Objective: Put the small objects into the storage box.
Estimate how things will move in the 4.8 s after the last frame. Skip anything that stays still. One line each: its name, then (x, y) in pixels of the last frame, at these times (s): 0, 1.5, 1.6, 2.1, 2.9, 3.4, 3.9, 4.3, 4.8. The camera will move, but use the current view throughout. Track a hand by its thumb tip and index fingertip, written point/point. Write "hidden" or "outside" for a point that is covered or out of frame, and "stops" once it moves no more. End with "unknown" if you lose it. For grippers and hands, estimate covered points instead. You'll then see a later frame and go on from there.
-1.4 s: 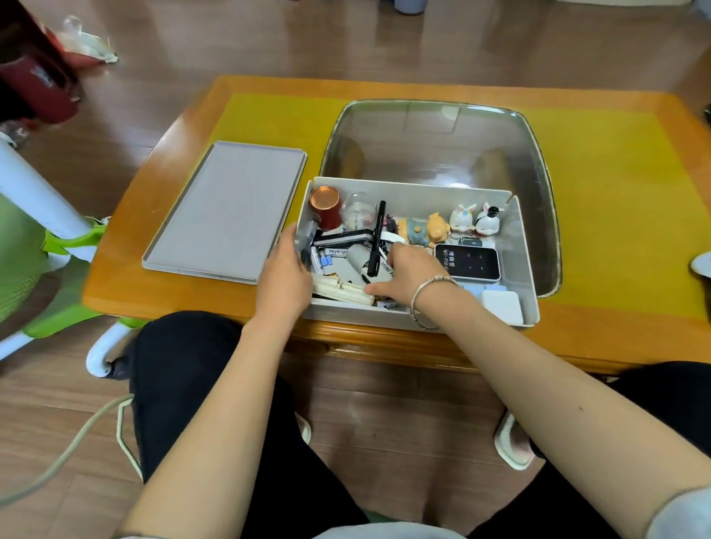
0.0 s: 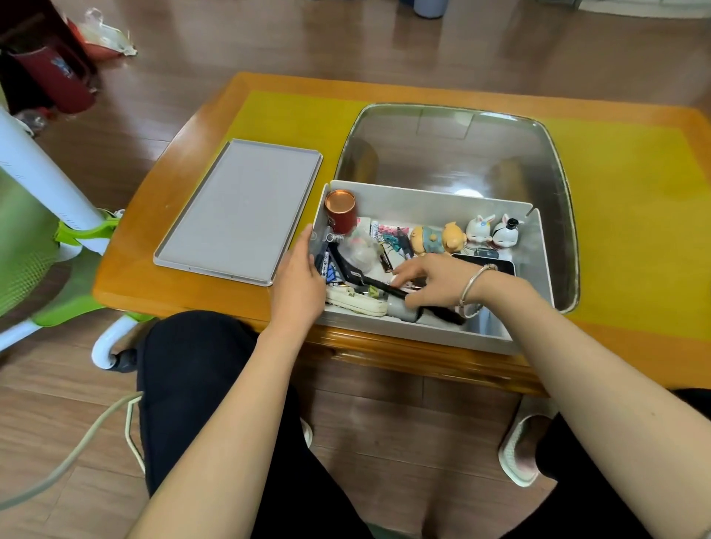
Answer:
red bottle with gold cap: (341, 211) (360, 222) (367, 225) (362, 198) (444, 202) (442, 210) (446, 215) (425, 205) (398, 228)
pack of pastel sticky tabs: hidden hidden hidden hidden hidden hidden (388, 268) (350, 217) (350, 224)
black pen: (402, 295) (395, 313) stops
left hand: (310, 260)/(303, 220) (358, 235)/(350, 195) (362, 238)/(349, 206) (364, 214)/(335, 185) (359, 254)/(384, 268) (408, 283)/(394, 270) (387, 250)/(392, 250) (342, 203)/(353, 190) (344, 209)/(354, 196)
right hand: (402, 300)/(388, 291) (381, 273)/(384, 274) (376, 277)/(372, 271) (382, 231)/(391, 225) (440, 205)/(458, 190) (440, 211)/(456, 194) (444, 214)/(457, 198) (420, 212)/(429, 185) (409, 238)/(399, 205)

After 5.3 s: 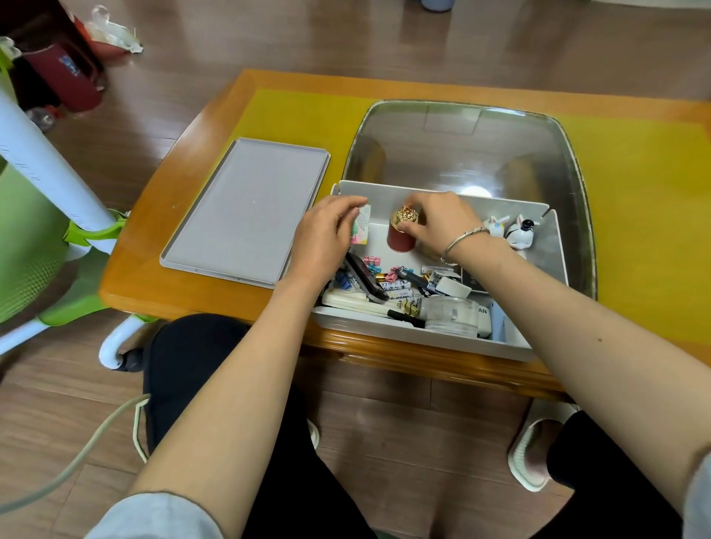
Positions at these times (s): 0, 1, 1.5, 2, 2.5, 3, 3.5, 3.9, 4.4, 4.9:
small clear plastic cup: (450, 316) (450, 316) (450, 316) (450, 316) (450, 316) (450, 316) (450, 316) (450, 316) (448, 310) (482, 248)
pack of pastel sticky tabs: (360, 224) (359, 224) (383, 223) (372, 225) (376, 228) (381, 230) (384, 231) stops
black stapler: (366, 277) (366, 277) (366, 277) (366, 277) (366, 277) (366, 277) (366, 277) (366, 277) (391, 274) (390, 275)
cream remote control: (358, 301) (358, 301) (358, 301) (358, 301) (358, 301) (358, 301) (358, 301) (358, 301) (358, 301) (382, 298)
left hand: (352, 208)/(362, 197) (353, 208)/(359, 203) (379, 221)/(379, 198) (372, 239)/(373, 203) (374, 245)/(375, 223) (391, 261)/(389, 243) (394, 263)/(386, 256) (394, 268)/(392, 244) (367, 266)/(378, 250) (365, 305)/(366, 275)
right hand: (399, 223)/(407, 208) (393, 203)/(400, 198) (386, 209)/(387, 211) (411, 202)/(410, 197) (408, 228)/(410, 207) (409, 233)/(407, 207) (410, 237)/(403, 205) (436, 237)/(429, 220) (429, 322)/(431, 296) (461, 263)/(470, 230)

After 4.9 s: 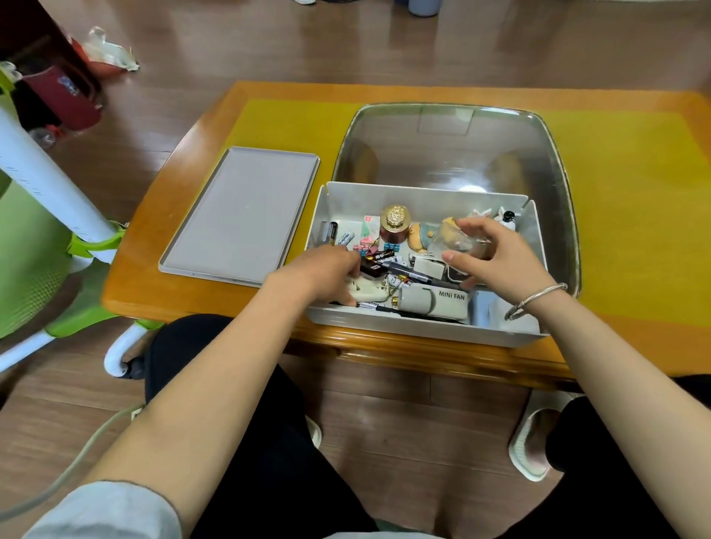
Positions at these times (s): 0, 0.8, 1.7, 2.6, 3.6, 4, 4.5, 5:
small clear plastic cup: (464, 240) (448, 254) (432, 261) (426, 262) (405, 256) (318, 222) (289, 231) (293, 231)
round clear plastic lid: hidden hidden hidden hidden (452, 249) (487, 249) (490, 264) (490, 264)
black stapler: (372, 267) (352, 259) (352, 259) (352, 259) (352, 259) (352, 259) (353, 261) (357, 273)
cream remote control: (367, 289) (338, 280) stops
left hand: (355, 300)/(356, 271) (441, 292)/(423, 226) (423, 271)/(419, 225) (442, 286)/(423, 232) (418, 276)/(406, 226) (347, 239)/(307, 205) (315, 241)/(270, 209) (318, 241)/(273, 210)
right hand: (442, 254)/(451, 223) (442, 256)/(444, 241) (430, 248)/(434, 251) (439, 271)/(428, 238) (437, 265)/(451, 237) (472, 260)/(474, 242) (380, 276)/(379, 256) (376, 283)/(362, 267)

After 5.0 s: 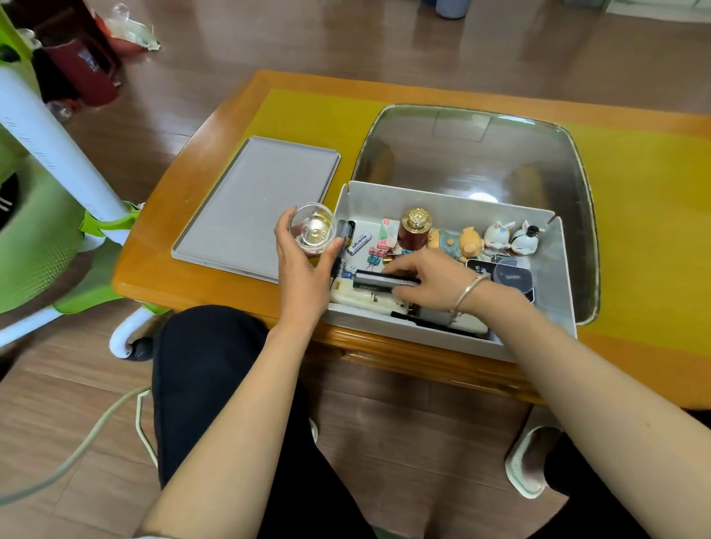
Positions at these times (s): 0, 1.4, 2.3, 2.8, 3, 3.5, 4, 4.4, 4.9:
small clear plastic cup: (312, 228) (313, 229) (316, 228) (350, 237) (366, 246) (365, 246) (326, 222) (326, 226) (318, 224)
black stapler: (384, 280) hidden hidden hidden hidden (432, 278) stops
white remote control: hidden (379, 255) (383, 309) stops
yellow binder clip: hidden hidden hidden (412, 274) (413, 263) (365, 253) (338, 228) (331, 235) (322, 233)
left hand: (338, 240)/(296, 206) (338, 242)/(298, 211) (341, 241)/(299, 206) (366, 257)/(337, 207) (381, 272)/(351, 213) (373, 270)/(358, 217) (350, 235)/(310, 206) (345, 245)/(306, 209) (338, 242)/(295, 208)
right hand: (393, 288)/(379, 270) (391, 275)/(400, 267) (397, 300)/(395, 300) (412, 263)/(413, 262) (413, 253)/(419, 250) (393, 229)/(391, 212) (417, 257)/(412, 249) (392, 279)/(359, 281) (361, 270)/(347, 261)

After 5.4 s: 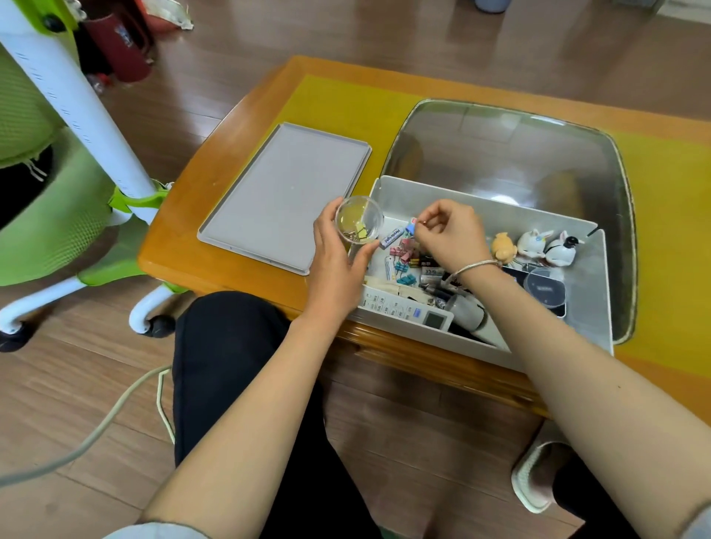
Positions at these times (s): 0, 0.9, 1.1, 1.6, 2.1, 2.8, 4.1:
small clear plastic cup: (358, 220) (368, 224) (397, 234) (425, 249) (422, 249) (405, 236) (355, 209)
yellow binder clip: (360, 230) (367, 236) (382, 242) (421, 258) (417, 258) (405, 246) hidden
pink binder clip: (402, 252) (410, 243) (435, 244) (472, 245) (429, 257) (419, 238) hidden
blue binder clip: hidden (425, 257) (459, 261) (488, 266) (470, 253) (399, 232) (358, 212)
left hand: (375, 242)/(341, 199) (385, 247)/(355, 203) (403, 254)/(381, 202) (431, 276)/(423, 221) (433, 273)/(419, 222) (418, 262)/(401, 209) (377, 215)/(332, 198)
right hand: (419, 226)/(417, 226) (414, 235)/(421, 242) (447, 235)/(446, 241) (487, 240)/(486, 247) (473, 235)/(473, 230) (474, 227)/(473, 218) (426, 240)/(420, 245)

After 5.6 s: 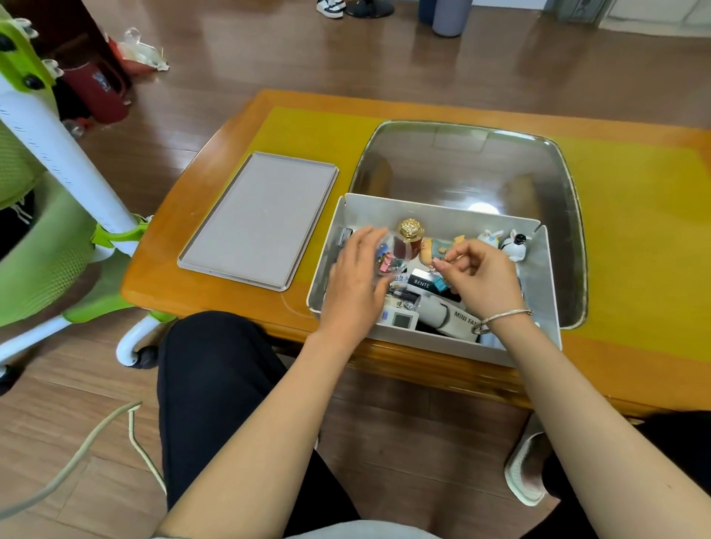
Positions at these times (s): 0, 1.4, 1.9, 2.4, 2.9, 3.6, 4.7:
small clear plastic cup: (388, 255) (402, 263) (403, 267) (398, 269) (334, 232) (345, 234) (344, 235)
yellow binder clip: hidden hidden (399, 277) (367, 259) (335, 241) hidden hidden
pink binder clip: (386, 264) (409, 262) (412, 271) (378, 248) (343, 225) stops
blue binder clip: hidden (396, 266) (397, 266) (398, 269) (326, 234) (339, 242) (340, 242)
teal binder clip: (439, 283) (439, 258) (410, 255) (395, 255) (324, 223) (332, 234) (331, 238)
left hand: (395, 275)/(383, 228) (421, 272)/(388, 251) (419, 286)/(396, 242) (416, 280)/(396, 241) (348, 250)/(317, 209) (365, 249)/(325, 218) (366, 247)/(328, 220)
right hand: (435, 262)/(445, 262) (440, 244)/(441, 238) (419, 258)/(414, 252) (415, 259)/(398, 250) (441, 264)/(425, 259) (407, 258)/(396, 261) (389, 287)/(376, 282)

